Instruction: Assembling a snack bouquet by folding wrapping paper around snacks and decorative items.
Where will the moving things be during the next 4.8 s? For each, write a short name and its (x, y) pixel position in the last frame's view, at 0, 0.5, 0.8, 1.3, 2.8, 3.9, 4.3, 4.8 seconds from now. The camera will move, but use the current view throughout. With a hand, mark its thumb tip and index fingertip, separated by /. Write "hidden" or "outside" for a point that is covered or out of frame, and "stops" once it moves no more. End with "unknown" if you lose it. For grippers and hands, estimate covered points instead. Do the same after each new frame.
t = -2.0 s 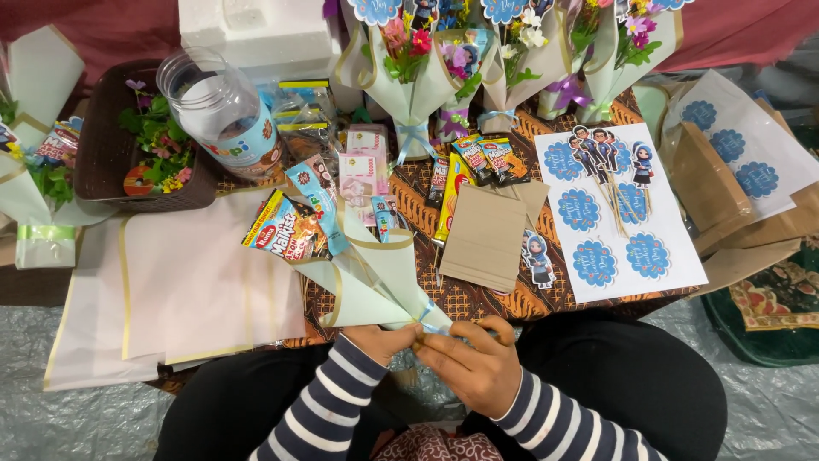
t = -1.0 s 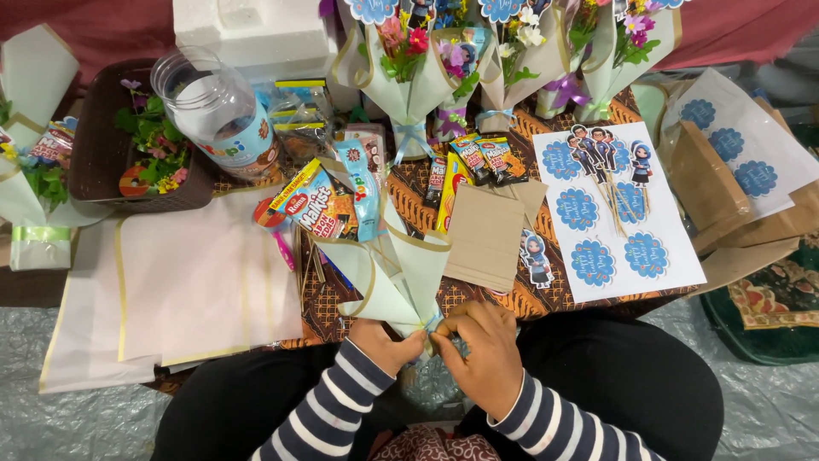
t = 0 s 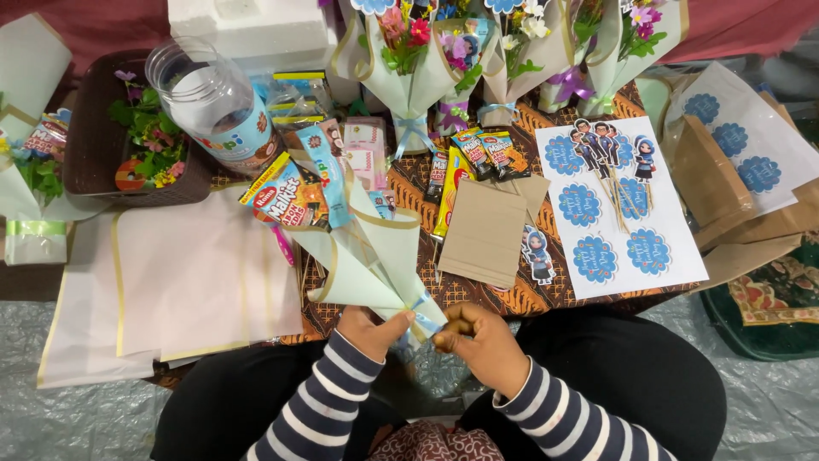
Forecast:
snack bouquet in pale green wrapping paper: (356, 243) (334, 255) (299, 250) (288, 252) (312, 250) (325, 247) (333, 240) (326, 244)
left hand: (412, 310)/(408, 293) (410, 304)/(398, 288) (380, 293)/(369, 282) (360, 300)/(339, 320) (380, 305)/(369, 286) (391, 311)/(384, 291) (390, 314)/(386, 292) (386, 317)/(378, 294)
right hand: (432, 339)/(436, 326) (409, 342)/(407, 326) (416, 326)/(415, 333) (392, 326)/(402, 309) (390, 314)/(391, 305) (410, 311)/(398, 305) (425, 300)/(395, 308) (420, 303)/(386, 312)

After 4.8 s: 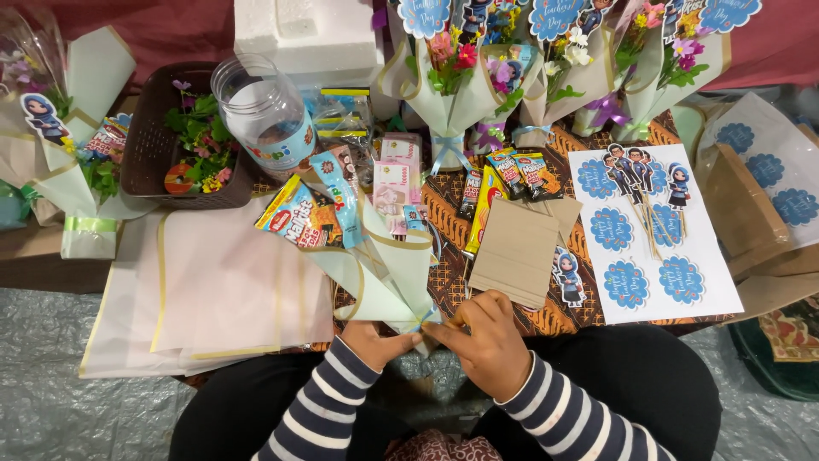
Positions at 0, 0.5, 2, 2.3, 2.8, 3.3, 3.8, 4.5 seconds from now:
snack bouquet in pale green wrapping paper: (366, 254) (354, 265) (302, 254) (295, 256) (327, 258) (329, 256) (320, 260) (302, 234)
left hand: (420, 329)/(411, 305) (418, 325)/(413, 298) (379, 303)/(362, 323) (376, 301)/(355, 316) (393, 308)/(375, 327) (397, 311)/(389, 297) (398, 308)/(393, 312) (373, 291)/(362, 291)
right hand: (457, 317)/(424, 324) (455, 313)/(429, 330) (418, 361)/(413, 363) (407, 357)/(404, 327) (410, 346)/(423, 336) (429, 322)/(419, 323) (435, 323)/(430, 320) (412, 360)/(400, 379)

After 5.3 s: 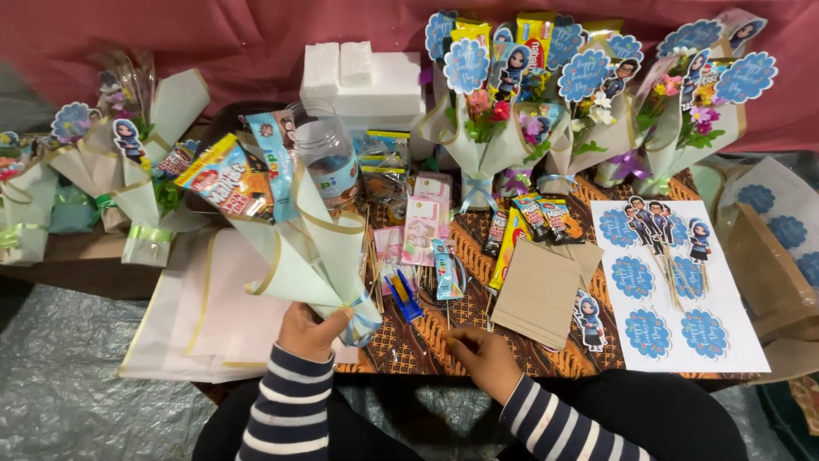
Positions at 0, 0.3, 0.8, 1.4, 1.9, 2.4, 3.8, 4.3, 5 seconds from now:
snack bouquet in pale green wrapping paper: (294, 230) (353, 225) (388, 221) (385, 223) (386, 225) (421, 254) (421, 270) (419, 269) (400, 263)
left hand: (351, 308)/(347, 286) (399, 307)/(387, 276) (422, 299)/(411, 274) (419, 300)/(408, 276) (417, 299)/(408, 275) (443, 337)/(439, 312) (440, 365)/(436, 330) (448, 364)/(441, 330) (444, 360)/(448, 346)
right hand: (446, 341)/(441, 345) (429, 314)/(424, 307) (422, 316)/(423, 306) (432, 323)/(429, 320) (427, 329)/(424, 328) (461, 344)/(481, 288) (468, 361)/(461, 358) (454, 358)/(450, 355) (453, 353)/(449, 353)

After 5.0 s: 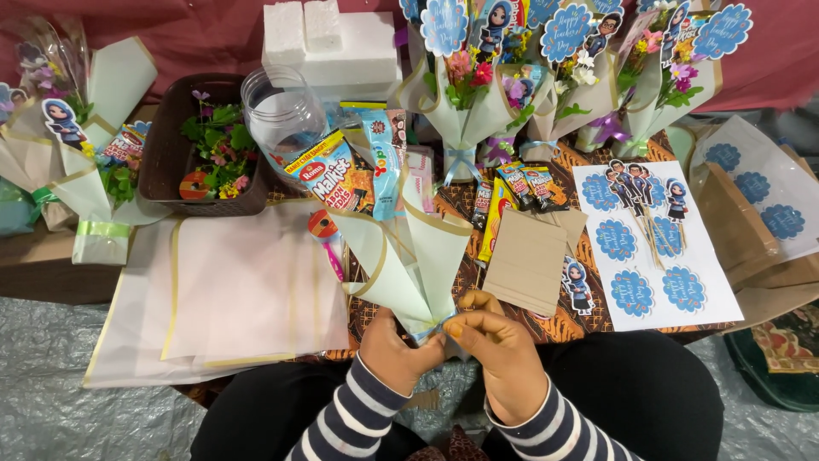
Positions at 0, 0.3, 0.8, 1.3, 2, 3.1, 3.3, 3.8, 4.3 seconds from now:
left hand: (443, 335)/(446, 321) (443, 330)/(438, 312) (443, 327)/(429, 300) (438, 329)/(427, 304) (438, 326)/(432, 305) (434, 329)/(432, 302) (436, 328)/(426, 299) (434, 327)/(432, 303) (435, 330)/(440, 316)
right hand: (452, 327)/(447, 328) (457, 327)/(455, 326) (459, 324)/(457, 299) (450, 328)/(447, 327) (442, 321)/(439, 319) (440, 319)/(441, 312) (436, 321)/(461, 296) (440, 324)/(468, 294) (446, 321)/(464, 299)

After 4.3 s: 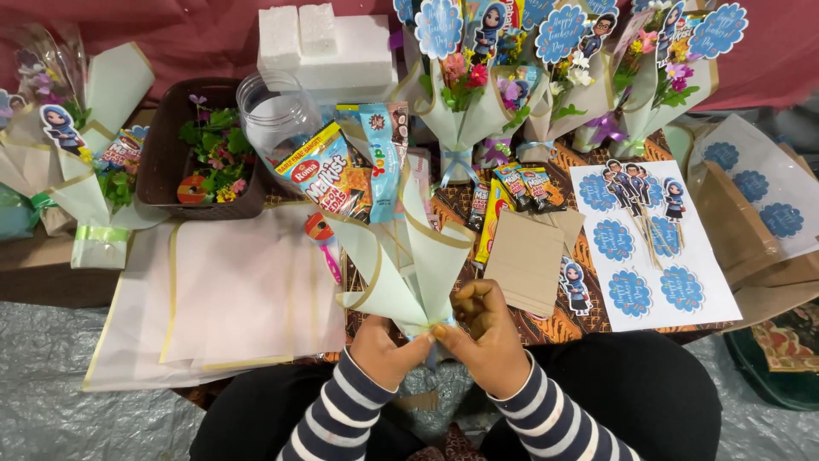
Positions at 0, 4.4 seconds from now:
snack bouquet in pale green wrapping paper: (390, 233) (287, 245)
left hand: (432, 332)/(437, 317) (373, 315)/(379, 289)
right hand: (443, 323)/(461, 301) (559, 257)/(565, 262)

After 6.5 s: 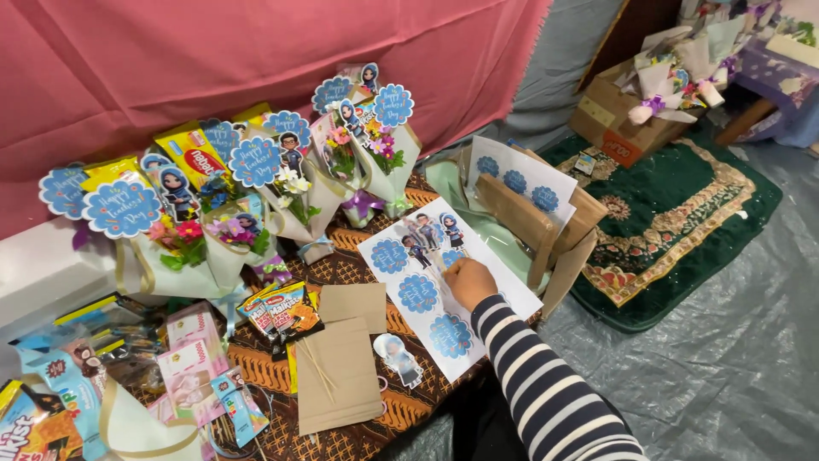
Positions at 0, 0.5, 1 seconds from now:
hijab girl topper on a stick: (452, 233) (438, 237) (417, 248)

